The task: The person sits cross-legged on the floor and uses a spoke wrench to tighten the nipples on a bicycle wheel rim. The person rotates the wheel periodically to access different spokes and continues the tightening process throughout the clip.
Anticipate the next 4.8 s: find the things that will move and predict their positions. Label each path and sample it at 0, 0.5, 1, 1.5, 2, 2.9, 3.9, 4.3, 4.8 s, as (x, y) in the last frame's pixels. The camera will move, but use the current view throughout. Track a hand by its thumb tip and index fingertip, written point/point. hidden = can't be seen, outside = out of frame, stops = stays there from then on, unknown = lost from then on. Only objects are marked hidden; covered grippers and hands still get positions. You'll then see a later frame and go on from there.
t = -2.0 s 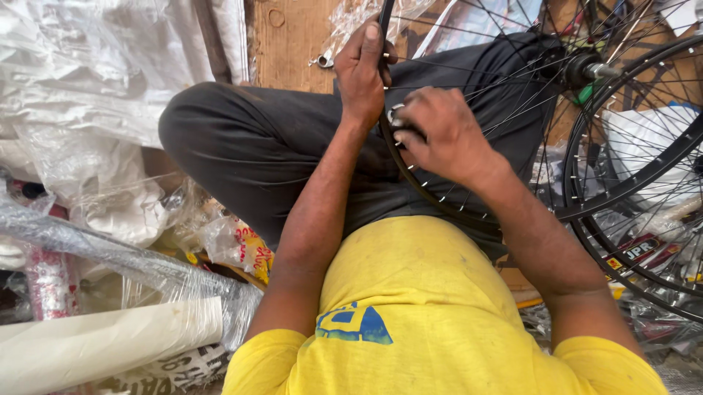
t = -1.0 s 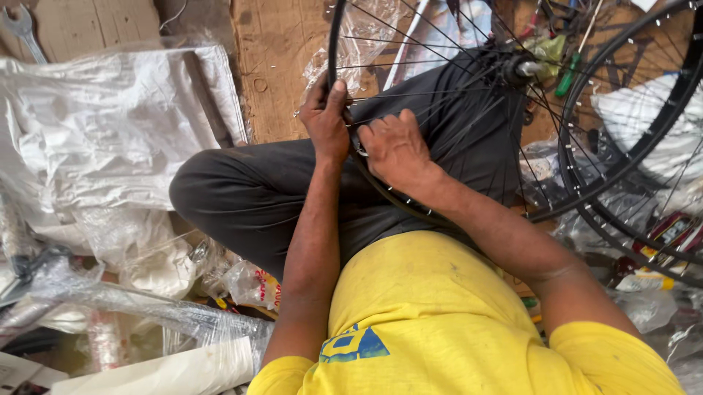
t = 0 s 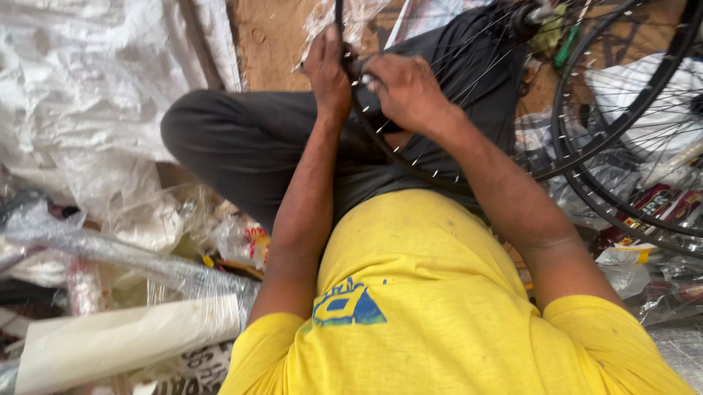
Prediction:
black spoked bicycle wheel: (522, 27) (517, 44) (521, 42) (524, 29) (538, 46) (508, 44) (502, 40) (501, 39) (505, 28)
round metal spoke wrench: (368, 80) (363, 92) (361, 91) (364, 98) (365, 120) (388, 112) (383, 98) (380, 100) (376, 95)
left hand: (331, 32)/(345, 28) (337, 29)/(351, 40) (327, 30)/(350, 47) (339, 34)/(347, 29) (351, 63)/(345, 45) (379, 54)/(364, 27) (350, 39)/(360, 44) (358, 47)/(361, 43) (362, 44)/(360, 43)
right hand: (370, 84)/(369, 70) (376, 95)/(376, 81) (373, 94)/(375, 83) (371, 99)/(373, 85) (370, 140)/(369, 122) (379, 131)/(380, 100) (387, 109)/(383, 89) (382, 113)/(375, 92) (381, 102)/(376, 84)

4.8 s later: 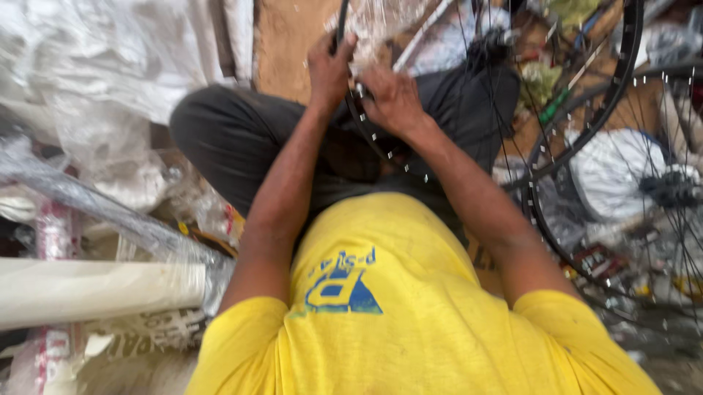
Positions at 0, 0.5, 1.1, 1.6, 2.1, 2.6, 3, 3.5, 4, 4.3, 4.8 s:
black spoked bicycle wheel: (492, 46) (481, 51) (487, 70) (492, 64) (513, 59) (497, 79) (506, 74) (513, 71) (513, 61) stops
round metal spoke wrench: (361, 90) (378, 101) (362, 128) (369, 129) (372, 125) (368, 139) (380, 101) (374, 109) stops
left hand: (354, 37)/(353, 35) (357, 46)/(353, 48) (358, 64)/(349, 24) (366, 57)/(354, 23) (372, 57)/(361, 17) (346, 17)/(357, 27) (338, 32)/(352, 46) (355, 35)/(358, 50) (367, 30)/(366, 49) (371, 34)/(371, 47) (365, 36)/(367, 49)
right hand: (365, 99)/(362, 79) (392, 107)/(378, 98) (370, 142)/(364, 131) (377, 134)/(374, 120) (375, 140)/(376, 114) (371, 141)/(375, 131) (381, 110)/(384, 102) (385, 113)/(380, 96) stops

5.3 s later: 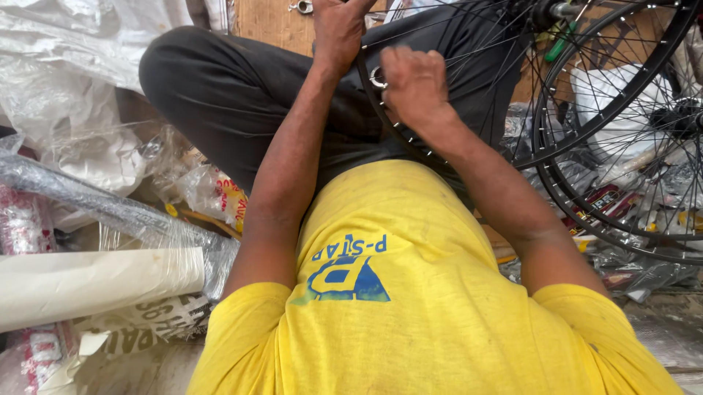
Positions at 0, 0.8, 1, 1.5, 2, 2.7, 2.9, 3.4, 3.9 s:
black spoked bicycle wheel: (538, 22) (534, 24) (534, 24) (531, 20) (535, 14) (536, 25) (538, 26) (524, 34) (520, 33)
round metal spoke wrench: (378, 78) (376, 85) (374, 87) (372, 73) (374, 79) (363, 89) (367, 86) (365, 91) (361, 89)
left hand: outside/(368, 10) outside/(357, 10) outside/(356, 11) outside outside outside (355, 3)/(361, 2) (352, 9)/(358, 1) (353, 9)/(357, 16)
right hand: (387, 88)/(385, 66) (381, 97)/(381, 76) (379, 102)/(382, 87) (372, 78)/(370, 65) (375, 93)/(377, 76) (373, 91)/(372, 77) (378, 97)/(379, 78) (373, 96)/(372, 78) (370, 103)/(367, 86)

